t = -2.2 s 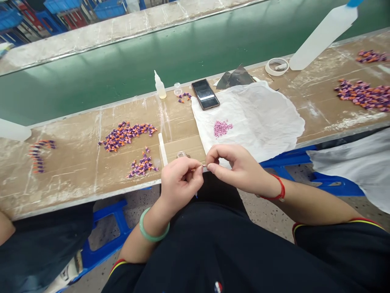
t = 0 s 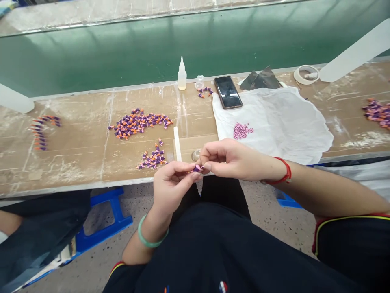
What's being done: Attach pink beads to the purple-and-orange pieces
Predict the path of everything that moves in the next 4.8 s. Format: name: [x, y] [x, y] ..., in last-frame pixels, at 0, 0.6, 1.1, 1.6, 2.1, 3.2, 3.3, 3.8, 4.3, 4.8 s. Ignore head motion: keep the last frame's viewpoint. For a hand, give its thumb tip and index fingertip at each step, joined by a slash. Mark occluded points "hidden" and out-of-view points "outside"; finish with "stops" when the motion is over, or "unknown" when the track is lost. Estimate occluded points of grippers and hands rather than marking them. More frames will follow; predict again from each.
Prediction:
purple-and-orange piece: [197, 168] [200, 173] [199, 172] [200, 170] [187, 164] hidden hidden hidden hidden hidden
purple-and-orange piece: hidden hidden hidden hidden hidden [144, 132] [154, 140] [194, 174] [216, 172] [229, 175]
small pink bead: hidden hidden hidden hidden hidden hidden hidden hidden [234, 143] [235, 155]
left hand: [202, 173]/[196, 168] [206, 178]/[200, 173] [202, 176]/[198, 172] [205, 174]/[200, 170] [188, 166]/[189, 164] [147, 133]/[145, 133] [157, 141]/[154, 139] [195, 170]/[193, 174] [224, 165]/[220, 166] [236, 166]/[233, 156]
right hand: [203, 169]/[208, 170] [207, 175]/[211, 177] [206, 172]/[211, 177] [207, 170]/[213, 177] [223, 146]/[224, 144] [265, 137]/[264, 135] [261, 140]/[258, 139] [238, 140]/[235, 143] [234, 142]/[235, 147] [236, 153]/[240, 157]

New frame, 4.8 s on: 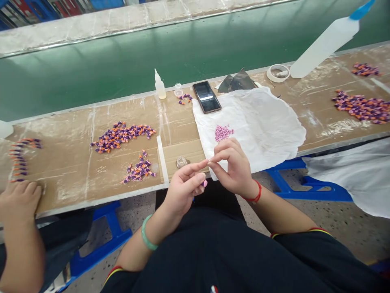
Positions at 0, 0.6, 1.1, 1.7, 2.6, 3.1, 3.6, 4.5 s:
purple-and-orange piece: [204, 184] [204, 175] [199, 178] [192, 183] [170, 183] [166, 177] [170, 180] [171, 179]
small pink bead: [208, 163] [205, 164] [202, 169] [198, 175] [180, 174] [170, 174] [174, 179] hidden
left hand: [208, 175]/[208, 163] [205, 169]/[207, 174] [200, 173]/[201, 181] [198, 178]/[192, 181] [177, 184]/[175, 184] [170, 180]/[166, 179] [173, 185]/[170, 183] [174, 183]/[170, 181]
right hand: [209, 160]/[212, 165] [206, 166]/[207, 170] [205, 168]/[204, 170] [203, 174]/[206, 180] [183, 160]/[185, 161] [169, 172]/[177, 174] [174, 178]/[180, 184] [179, 178]/[179, 186]

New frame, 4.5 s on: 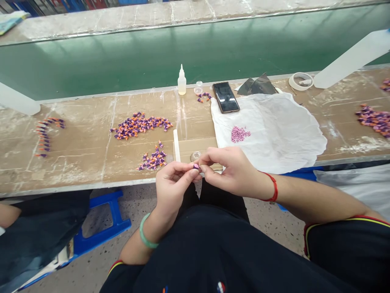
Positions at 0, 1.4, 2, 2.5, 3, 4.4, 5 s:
purple-and-orange piece: [196, 166] [203, 176] [160, 153] hidden hidden hidden hidden
purple-and-orange piece: hidden hidden hidden hidden [150, 138] [207, 180] [211, 184]
small pink bead: hidden hidden hidden hidden hidden [233, 144] [216, 161]
left hand: [199, 171]/[194, 168] [200, 175]/[205, 179] [159, 153]/[162, 154] [135, 136]/[137, 137] [151, 139]/[152, 137] [213, 173]/[204, 181] [216, 175]/[215, 162]
right hand: [203, 167]/[203, 173] [209, 175]/[206, 184] [211, 151]/[209, 156] [235, 140]/[231, 144] [267, 132]/[261, 135] [233, 145]/[234, 150] [216, 161]/[219, 166]

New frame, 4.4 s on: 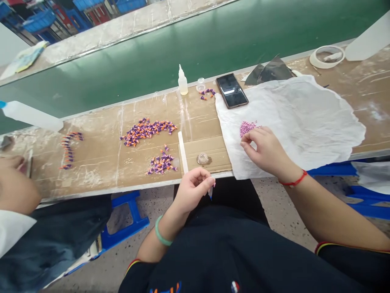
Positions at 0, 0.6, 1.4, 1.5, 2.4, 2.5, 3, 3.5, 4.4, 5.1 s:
purple-and-orange piece: [213, 184] [217, 189] [214, 188] [214, 187] [205, 181] [204, 180] [200, 177] [190, 176] [189, 178] [195, 178]
small pink bead: [241, 142] [220, 164] [214, 179] [215, 178] [216, 177] [215, 178] [212, 163] [207, 166] [196, 175] [199, 178]
left hand: [218, 177]/[210, 185] [221, 180]/[221, 164] [219, 182]/[215, 181] [217, 180]/[214, 182] [214, 180]/[213, 185] [213, 177]/[209, 181] [206, 173]/[201, 178] [195, 178]/[192, 177] [192, 182]/[189, 178] [198, 184]/[194, 177]
right hand: [241, 143]/[243, 148] [220, 164]/[223, 170] [219, 177]/[217, 183] [219, 176]/[215, 183] [220, 179]/[222, 185] [218, 179]/[221, 183] [214, 165]/[218, 168] [208, 155]/[212, 157] [196, 176]/[203, 179] [200, 178]/[206, 181]

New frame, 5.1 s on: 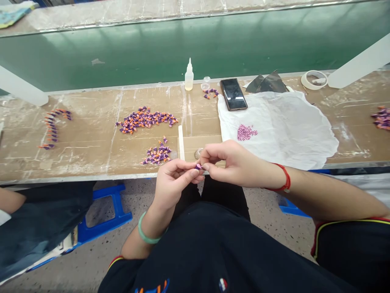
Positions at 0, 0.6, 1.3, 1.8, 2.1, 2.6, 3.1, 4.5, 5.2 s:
purple-and-orange piece: hidden hidden hidden [123, 129] [136, 139] [162, 141] [187, 169] hidden hidden
left hand: [203, 171]/[196, 167] [202, 168]/[195, 167] [128, 136]/[130, 135] [124, 134]/[127, 131] [139, 140]/[141, 139] [164, 148]/[158, 147] [187, 168]/[185, 167] [234, 155]/[233, 161] [231, 156]/[227, 163]
right hand: [204, 167]/[209, 171] [202, 166]/[206, 171] [218, 143]/[218, 148] unknown

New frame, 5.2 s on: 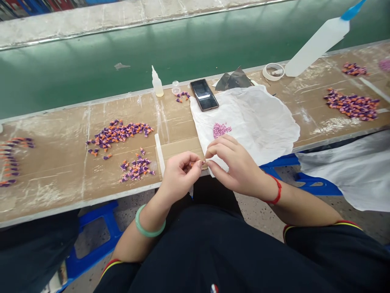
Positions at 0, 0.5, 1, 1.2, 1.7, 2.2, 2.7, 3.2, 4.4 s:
purple-and-orange piece: hidden [197, 170] hidden hidden hidden [171, 174] [172, 176] [165, 174] [171, 179]
small pink bead: [205, 160] [203, 162] [203, 164] [203, 165] [199, 163] [184, 155] [179, 161] [172, 168] hidden
left hand: [202, 162]/[200, 169] [204, 161]/[198, 171] [197, 163]/[196, 171] [198, 164]/[198, 172] [195, 162]/[196, 171] [175, 173]/[172, 174] [177, 176]/[172, 177] [167, 177]/[164, 176] [175, 184]/[171, 183]
right hand: [208, 160]/[207, 166] [207, 161]/[208, 170] [207, 163]/[207, 167] [205, 165]/[205, 169] [201, 164]/[202, 167] [188, 156]/[191, 159] [181, 157]/[185, 159] [171, 170]/[179, 170] [179, 178]/[185, 184]

